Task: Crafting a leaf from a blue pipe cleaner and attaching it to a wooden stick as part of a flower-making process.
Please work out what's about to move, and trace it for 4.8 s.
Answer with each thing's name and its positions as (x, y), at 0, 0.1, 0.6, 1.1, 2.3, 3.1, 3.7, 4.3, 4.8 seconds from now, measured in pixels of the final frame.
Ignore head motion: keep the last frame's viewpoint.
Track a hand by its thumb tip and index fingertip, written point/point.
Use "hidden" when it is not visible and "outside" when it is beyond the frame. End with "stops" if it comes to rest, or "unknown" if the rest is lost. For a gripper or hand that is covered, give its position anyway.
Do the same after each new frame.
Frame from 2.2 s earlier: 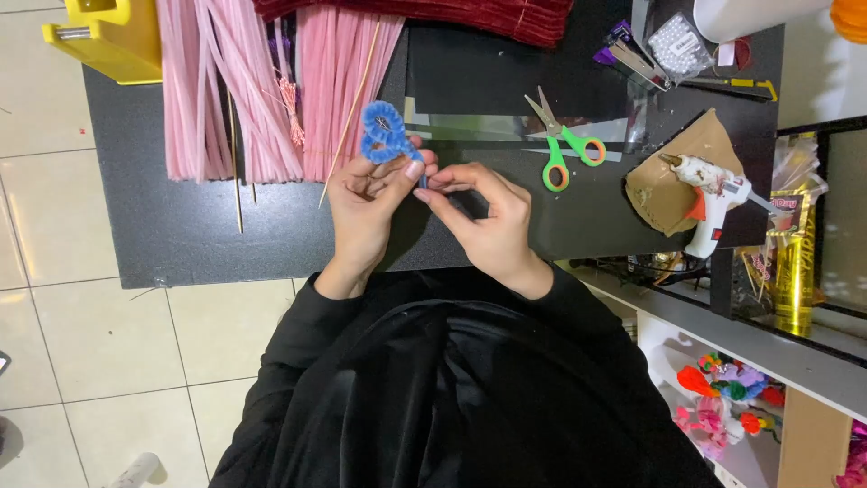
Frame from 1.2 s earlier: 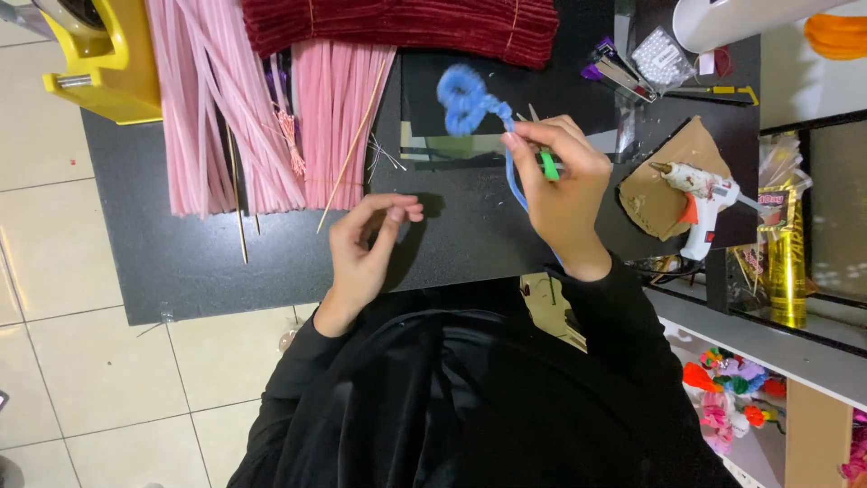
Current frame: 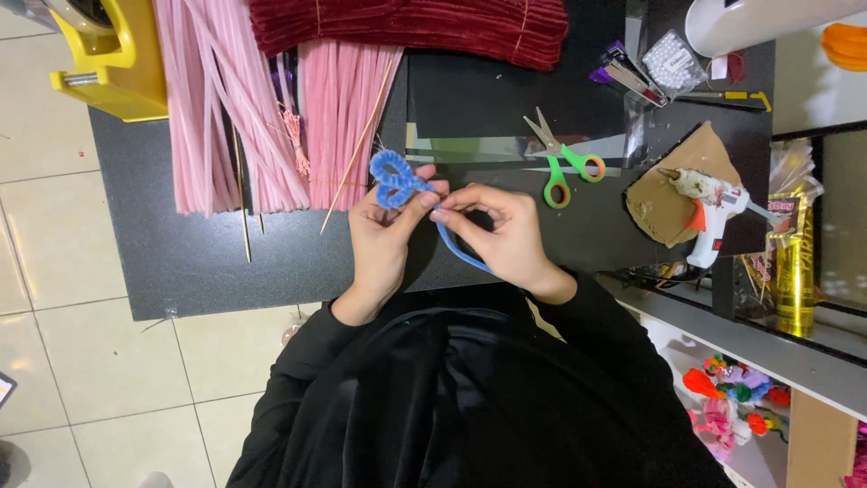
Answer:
blue pipe cleaner: (412, 184) (410, 188) (422, 205) (441, 219) (431, 183) (439, 171) (443, 188) (463, 249) (460, 212)
left hand: (436, 193)/(430, 170) (430, 194)/(425, 175) (441, 205)/(435, 190) (438, 209)/(428, 207) (426, 192)/(421, 179) (433, 185)/(430, 173) (429, 204)/(430, 194) (441, 251)/(449, 248) (435, 220)/(431, 210)
right hand: (436, 217)/(437, 205) (432, 220)/(433, 209) (468, 219)/(462, 213) (433, 241)/(429, 227) (443, 213)/(441, 202) (454, 197)/(446, 195) (456, 206)/(452, 205) (460, 213)/(469, 214) (454, 211)/(444, 215)

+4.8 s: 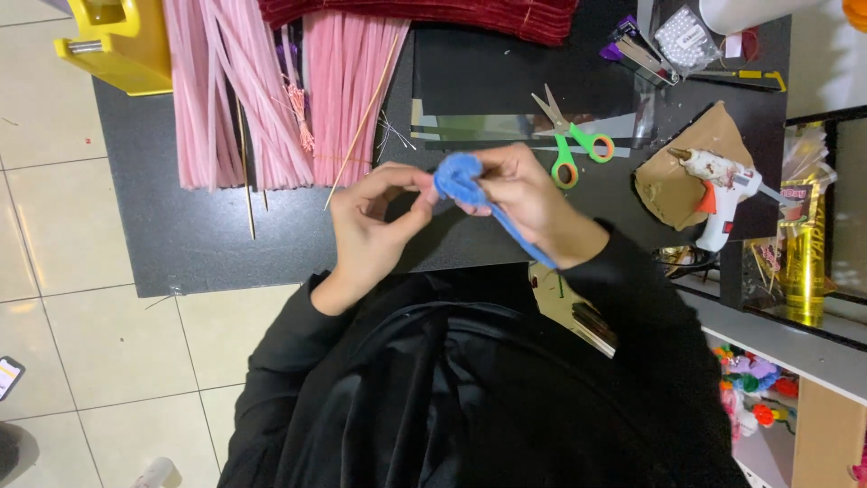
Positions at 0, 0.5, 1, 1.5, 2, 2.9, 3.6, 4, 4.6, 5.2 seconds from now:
blue pipe cleaner: (465, 186) (446, 158) (474, 206) (463, 188) (449, 170) (434, 155) (441, 151) (448, 158) (475, 211) (475, 208)
left hand: (439, 194)/(435, 183) (430, 170)/(426, 160) (453, 205)/(453, 203) (440, 191)/(436, 185) (438, 177)/(429, 176) (430, 166)/(389, 165) (441, 174)/(434, 156) (441, 172)/(436, 152) (461, 238)/(456, 185) (454, 226)/(454, 213)
right hand: (458, 186)/(449, 190) (450, 187)/(445, 185) (455, 183)/(465, 181) (456, 172)/(452, 175) (439, 188)/(441, 189) (435, 190)/(432, 177) (446, 170)/(438, 170) (452, 176)/(453, 176) (459, 190)/(462, 191) (479, 183)/(482, 186)

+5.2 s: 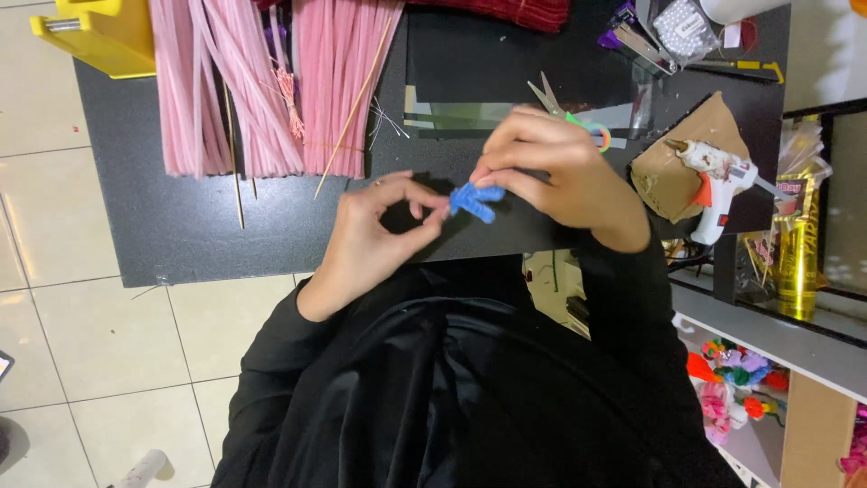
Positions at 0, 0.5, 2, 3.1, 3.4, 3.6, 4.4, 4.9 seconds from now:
blue pipe cleaner: (469, 199) (461, 178) (463, 160) (465, 207) (471, 193) (462, 187) (460, 218) (465, 232)
left hand: (447, 217)/(447, 204) (439, 194)/(432, 184) (442, 172)/(441, 161) (450, 187)/(455, 178) (444, 197)/(449, 186) (436, 181)/(446, 171) (436, 223)/(442, 209) (437, 233)/(442, 222)
right hand: (473, 173)/(476, 176) (456, 203)/(468, 203) (456, 182)/(457, 185) (460, 187)/(463, 192) (465, 198)/(472, 197) (462, 195)/(471, 193) (458, 215)/(464, 214) (444, 212)/(442, 211)

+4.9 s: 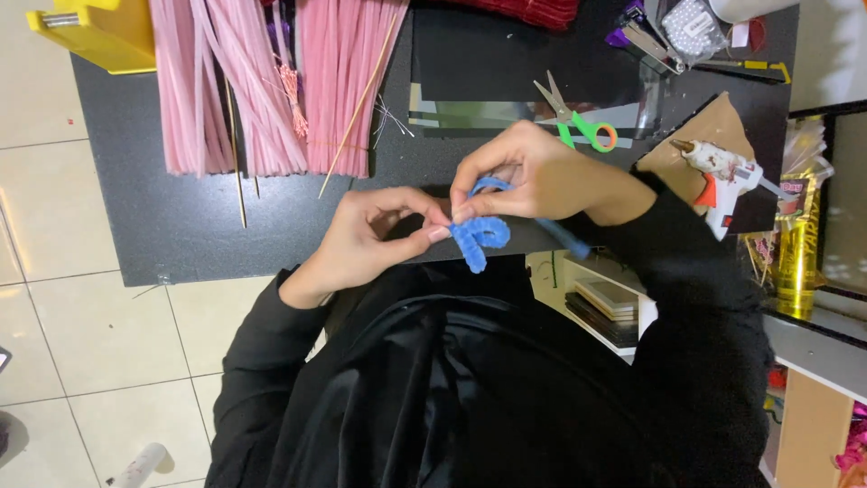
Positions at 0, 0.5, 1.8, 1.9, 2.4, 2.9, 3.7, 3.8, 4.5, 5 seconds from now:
blue pipe cleaner: (471, 235) (464, 210) (464, 224) (464, 243) (448, 204) (451, 191) (442, 216) (437, 208) (438, 165) (433, 174)
left hand: (443, 235)/(448, 224) (446, 215)/(441, 198) (439, 226)/(444, 220) (432, 252)/(441, 237) (424, 213)/(427, 205) (418, 195)/(430, 197) (398, 192)/(417, 212) (393, 186)/(411, 206) (420, 174)/(410, 176) (434, 195)/(428, 176)
right hand: (450, 215)/(448, 213) (443, 187)/(447, 190) (466, 189)/(472, 191) (449, 196)/(454, 194) (423, 228)/(435, 230) (461, 214)/(443, 200) (442, 211)/(423, 205) (439, 214)/(430, 225) (428, 175)/(426, 179) (430, 187)/(430, 192)

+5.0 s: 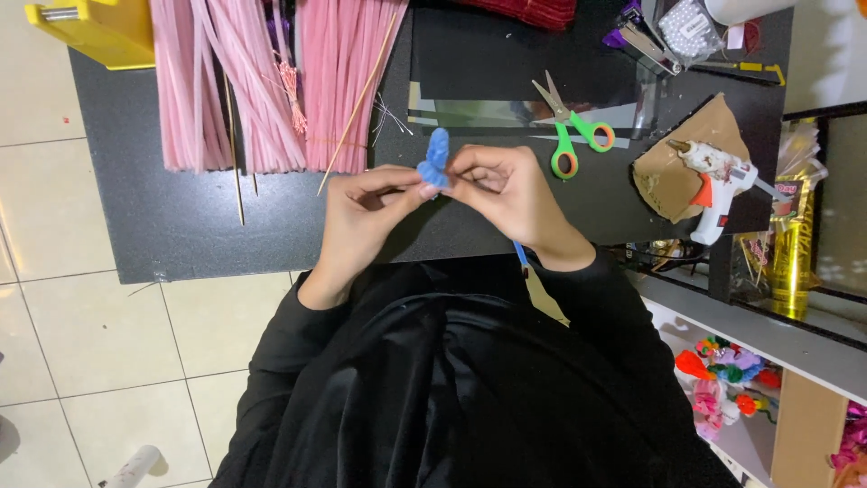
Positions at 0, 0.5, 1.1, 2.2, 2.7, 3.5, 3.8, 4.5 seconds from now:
blue pipe cleaner: (435, 169) (349, 198) (384, 201) (381, 255) (381, 257) (384, 259) (390, 257) (373, 238)
wooden stick: (255, 183) (255, 183) (255, 183) (255, 183) (255, 183) hidden hidden (413, 14)
wooden stick: (356, 103) (356, 103) (365, 104) (403, 108) stops
left hand: (435, 190)/(430, 171) (352, 208)/(355, 215) (385, 218)/(388, 212) (384, 271)/(378, 262) (384, 272)/(378, 263) (387, 274)/(381, 266) (391, 273)/(385, 266) (376, 253)/(376, 242)
right hand: (431, 182)/(432, 187) (396, 111)/(380, 95) (384, 122)/(361, 112) (255, 187)/(268, 198) (274, 190)/(284, 192) (259, 183)/(256, 187) (249, 196)/(258, 198) outside

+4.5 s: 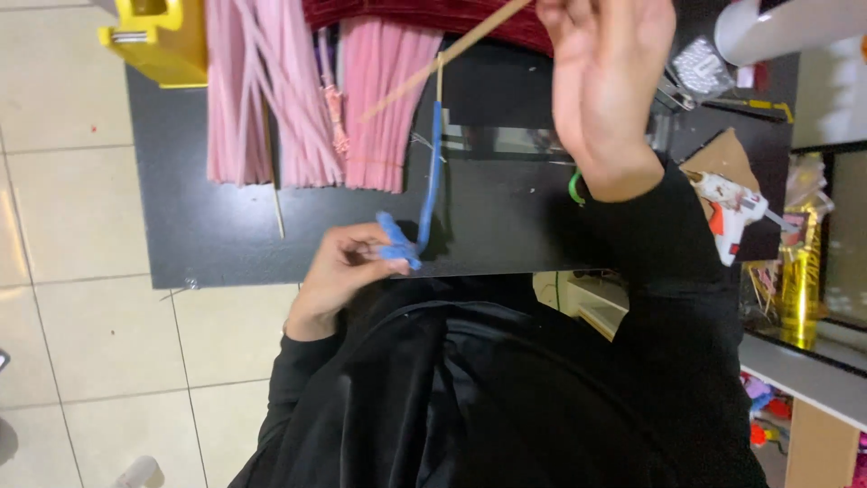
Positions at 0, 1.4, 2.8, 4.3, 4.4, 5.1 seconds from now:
blue pipe cleaner: (404, 251) (433, 172) (439, 177) (443, 166) (442, 168) (450, 163)
wooden stick: (461, 49) (535, 161) (509, 206) (503, 194) (501, 195) (489, 200)
left hand: (406, 266)/(407, 255) (438, 187)/(437, 171) (452, 189)/(444, 173) (455, 177)/(445, 158) (457, 179)/(446, 159) (468, 174)/(467, 161)
right hand: outside (532, 166)/(530, 167) (509, 203)/(495, 205) (493, 197)/(475, 193) (492, 199)/(475, 193) (491, 205)/(467, 211)

